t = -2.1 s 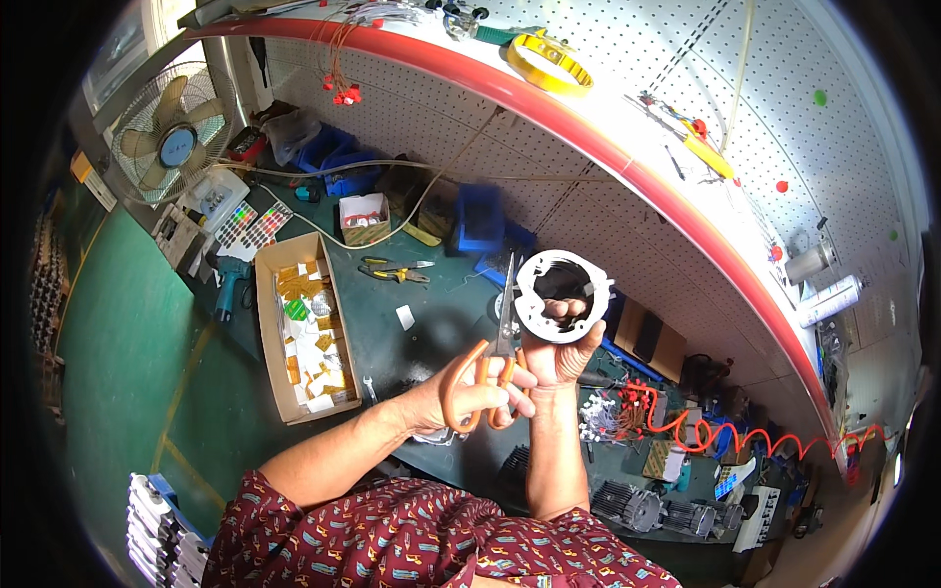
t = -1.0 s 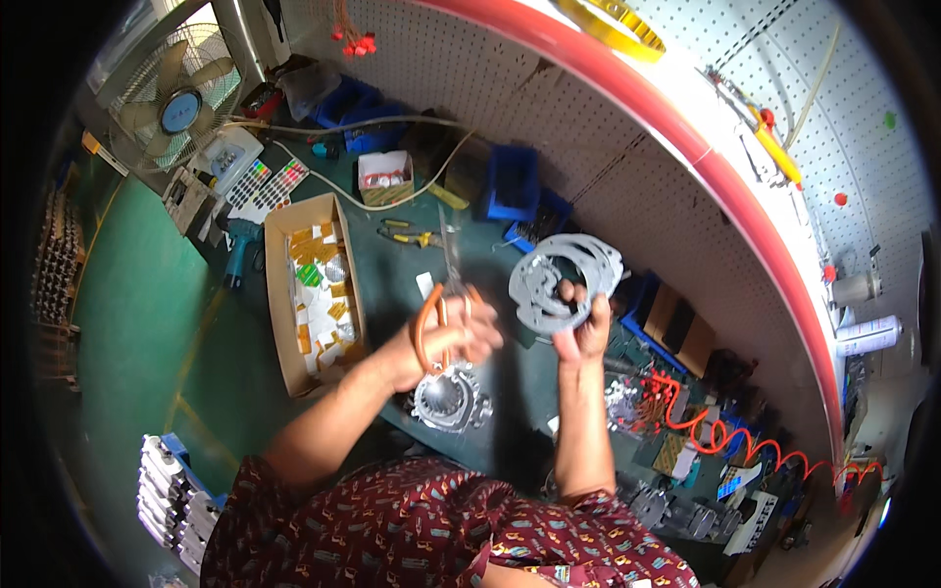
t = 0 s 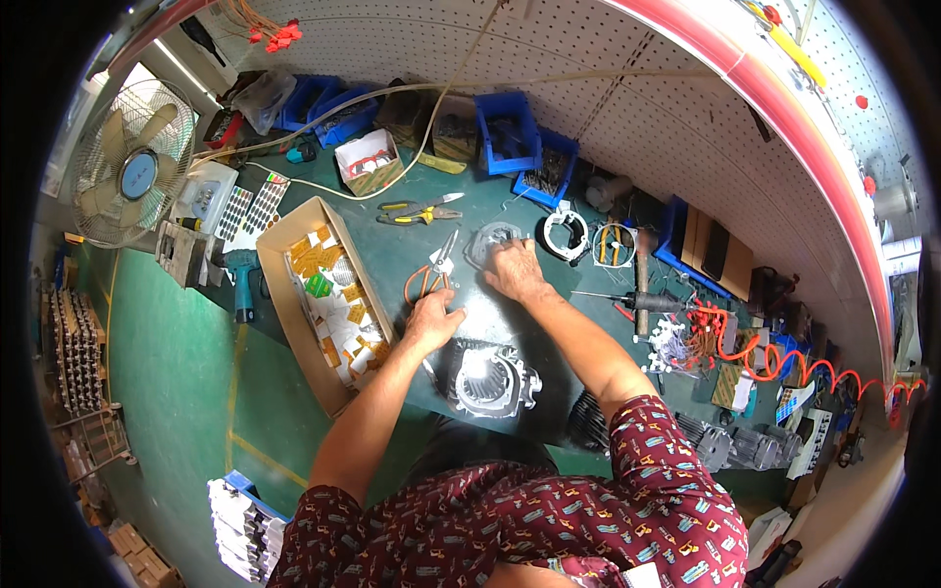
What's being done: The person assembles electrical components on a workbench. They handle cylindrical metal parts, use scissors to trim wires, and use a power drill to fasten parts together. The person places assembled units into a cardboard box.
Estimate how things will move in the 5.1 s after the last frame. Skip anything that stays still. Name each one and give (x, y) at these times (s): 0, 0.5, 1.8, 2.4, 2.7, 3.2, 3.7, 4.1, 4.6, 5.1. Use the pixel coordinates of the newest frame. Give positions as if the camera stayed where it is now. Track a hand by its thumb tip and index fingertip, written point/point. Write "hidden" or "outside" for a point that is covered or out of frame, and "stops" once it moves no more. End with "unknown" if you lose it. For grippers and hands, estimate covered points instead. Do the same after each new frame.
grey ring gasket: hidden hidden hidden hidden hidden (759, 492) (764, 450) stops
grey ring gasket: hidden hidden hidden hidden hidden (760, 495) (765, 471) (763, 459) (763, 459) (771, 471)
left hand: (463, 312)/(450, 295) (460, 324)/(450, 306) (671, 507)/(672, 499) (700, 537)/(719, 516) (725, 522)/(724, 522) (751, 485)/(748, 483) (752, 444)/(756, 428) (752, 443)/(756, 433) stops
right hand: (489, 271)/(498, 257) (499, 267)/(502, 269) (709, 500)/(707, 492) (717, 543)/(717, 538) (739, 539)/(738, 535) (758, 508)/(754, 504) (764, 473)/(762, 470) (760, 462)/(758, 459) (761, 463)/(758, 460) (772, 477)/(769, 474)

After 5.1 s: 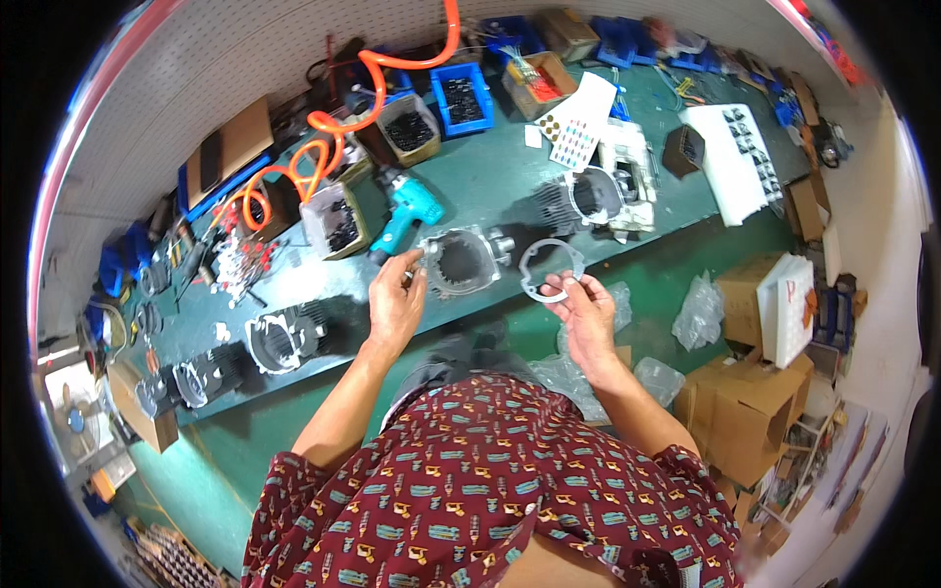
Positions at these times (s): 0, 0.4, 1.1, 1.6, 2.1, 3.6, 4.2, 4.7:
grey ring gasket: (551, 270) (562, 247) (580, 199) (581, 201) (580, 201) hidden hidden hidden
left hand: (423, 272)/(423, 253) (534, 262)/(532, 256) (557, 199)/(552, 189) (561, 203)/(555, 193) (557, 202)/(542, 165) (700, 255)/(701, 250) (762, 282)/(762, 281) (798, 314)/(798, 317)
right hand: (568, 279)/(563, 275) (587, 269)/(581, 263) (617, 206)/(611, 201) (617, 205)/(610, 200) (612, 195)/(618, 176) (620, 396)/(616, 400) (707, 349)/(701, 352) (765, 385)/(762, 387)

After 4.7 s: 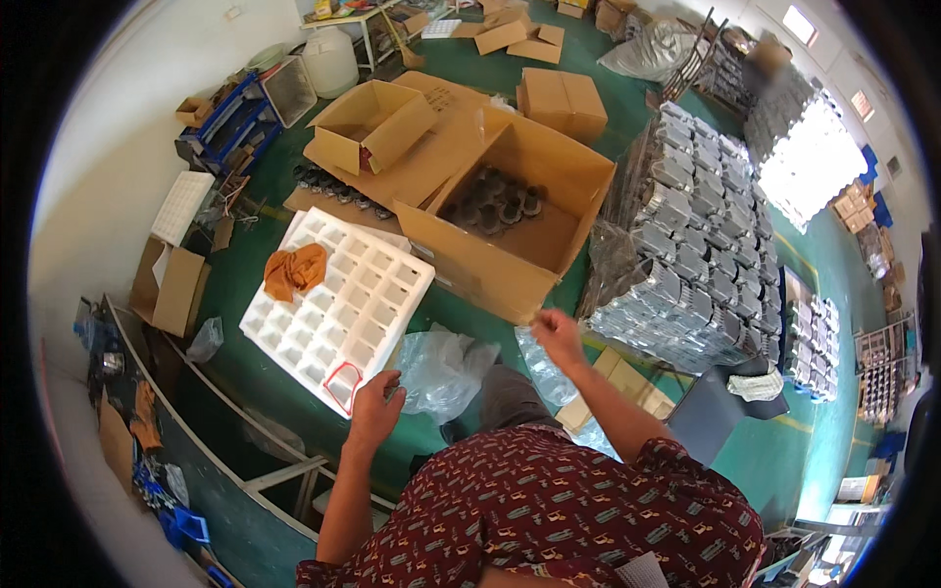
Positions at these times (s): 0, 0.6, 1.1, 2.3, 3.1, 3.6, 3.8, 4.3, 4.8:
flanged metal cylinder with wires: hidden hidden (450, 248) (450, 251) (436, 242) (433, 254) (438, 257) (444, 266) (448, 270)
flanged metal cylinder with wires: hidden hidden (458, 197) (458, 197) (458, 197) (482, 207) (498, 171) (498, 157) (494, 164)
left hand: (404, 393)/(398, 375) (459, 258)/(457, 249) (442, 215)/(430, 202) (449, 219)/(444, 227) (431, 211)/(436, 215) (430, 220)/(432, 224) (440, 224)/(438, 228) (455, 240)/(450, 245) (449, 237)/(450, 241)
right hand: (536, 324)/(537, 320) (512, 287)/(512, 285) (452, 272)/(452, 261) (447, 236)/(445, 231) (457, 294)/(456, 294) (465, 287)/(463, 290) (475, 263)/(471, 270) (459, 239)/(458, 242) (497, 257)/(499, 261)

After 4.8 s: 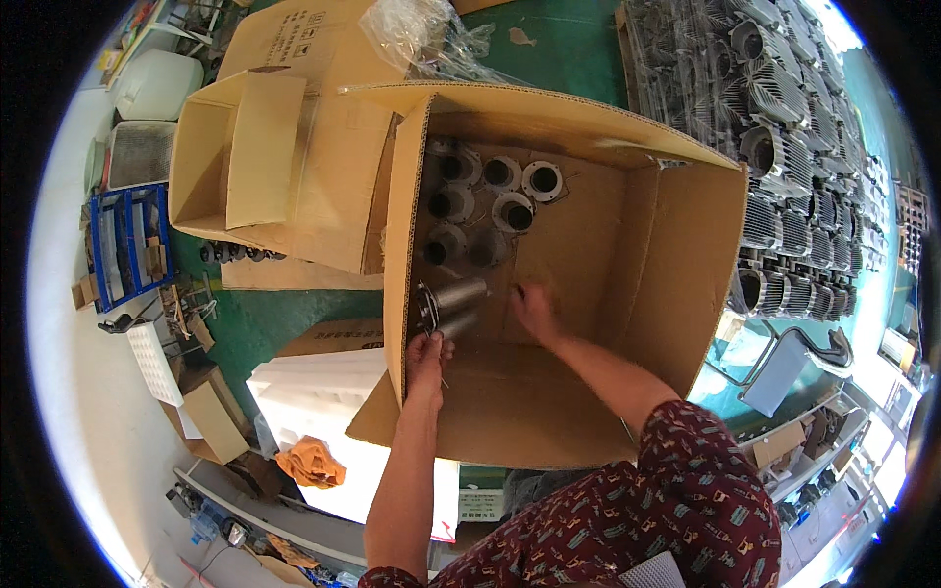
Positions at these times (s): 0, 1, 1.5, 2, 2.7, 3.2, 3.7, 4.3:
flanged metal cylinder with wires: (453, 323) (436, 322) (433, 337) (424, 339) (421, 351) (403, 352) (545, 397) (697, 423)
flanged metal cylinder with wires: (454, 297) (445, 309) (438, 316) (431, 319) (418, 337) (497, 581) outside (720, 532)
flanged metal cylinder with wires: (487, 248) (493, 324) (475, 356) (477, 367) (472, 384) (502, 477) (568, 531) (674, 505)
flanged metal cylinder with wires: (444, 245) (444, 245) (444, 245) (444, 245) (465, 261) (566, 396) (696, 545) (697, 565)
left hand: (436, 333)/(440, 334) (439, 342)/(440, 347) (438, 352)/(436, 356) (433, 361)/(436, 367) (434, 368)/(435, 368) (445, 450)/(445, 444) (584, 524)/(580, 516) (707, 499)/(702, 492)
right hand: (514, 294)/(519, 295) (454, 336)/(454, 344) (463, 334)/(465, 342) (486, 258)/(479, 243) (493, 274)/(486, 267) (558, 339)/(563, 334) (696, 507)/(692, 501) (688, 549)/(684, 547)

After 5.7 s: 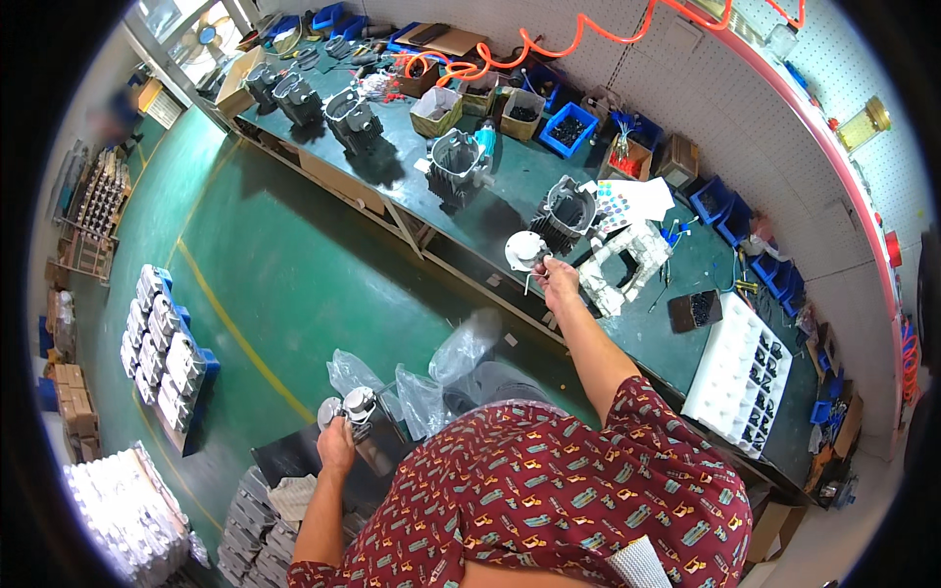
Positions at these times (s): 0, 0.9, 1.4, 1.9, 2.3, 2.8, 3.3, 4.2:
flanged metal cylinder with wires: (332, 415) (355, 258) (345, 239) (324, 239) (291, 260) (283, 225) (292, 169) (285, 167)
flanged metal cylinder with wires: (360, 404) (385, 237) (358, 211) (318, 213) (280, 228) (277, 194) (290, 138) (292, 141)
flanged metal cylinder with wires: (373, 448) (393, 291) (380, 269) (348, 248) (422, 171) (425, 174) (432, 194) (431, 173)
left hand: (348, 423)/(344, 425) (367, 266)/(367, 270) (363, 241)/(367, 251) (319, 238)/(324, 244) (280, 250)/(285, 253) (273, 215)/(278, 220) (281, 159)/(287, 164) (280, 153)/(282, 159)
right hand: (546, 256)/(543, 260) (531, 268)/(545, 266) (432, 255)/(445, 254) (361, 251)/(375, 244) (421, 183)/(442, 172) (425, 187)/(449, 178) (427, 210)/(457, 201) (430, 190)/(456, 186)

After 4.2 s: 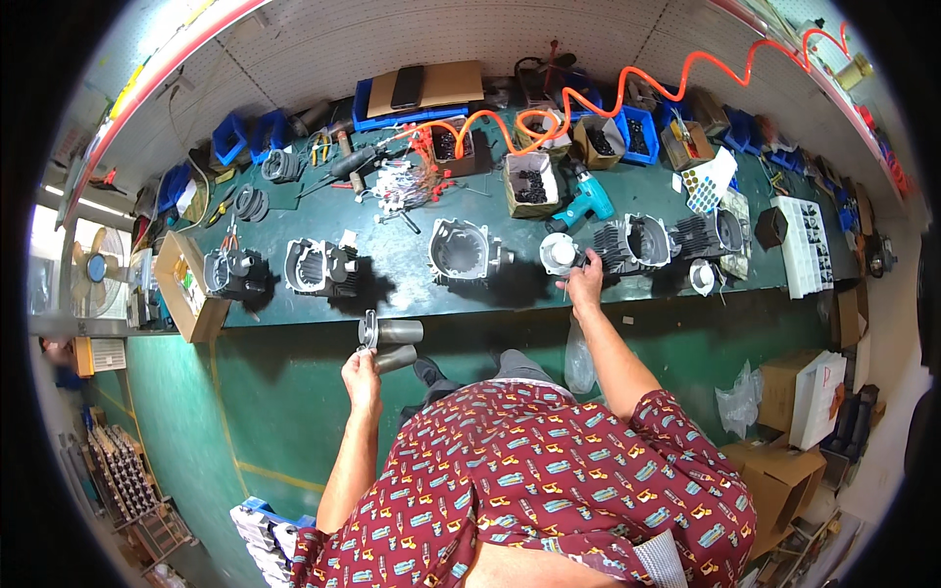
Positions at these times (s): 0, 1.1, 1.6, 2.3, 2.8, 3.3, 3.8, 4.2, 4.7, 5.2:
flanged metal cylinder with wires: (391, 359) (368, 356) (357, 372) (292, 342) (281, 312) (273, 313) (287, 316) (287, 313) (289, 316) (274, 323)
flanged metal cylinder with wires: (391, 331) (377, 329) (387, 266) stops
left hand: (367, 350)/(376, 353) (384, 349)/(389, 352) (342, 370)/(353, 371) (275, 339)/(285, 336) (305, 306)/(302, 305) (290, 317)/(286, 311) (282, 324)/(279, 300) (284, 325)/(275, 303) (283, 329)/(277, 308) (274, 340)/(266, 317)
right hand: (573, 270)/(586, 249) (397, 330)/(407, 311) (419, 276)/(426, 257) (430, 291)/(450, 287) (348, 344)/(353, 339) (306, 336)/(319, 316) (307, 304)/(307, 306) (296, 286)/(309, 296) (296, 291)/(310, 305) (285, 313)/(282, 293)

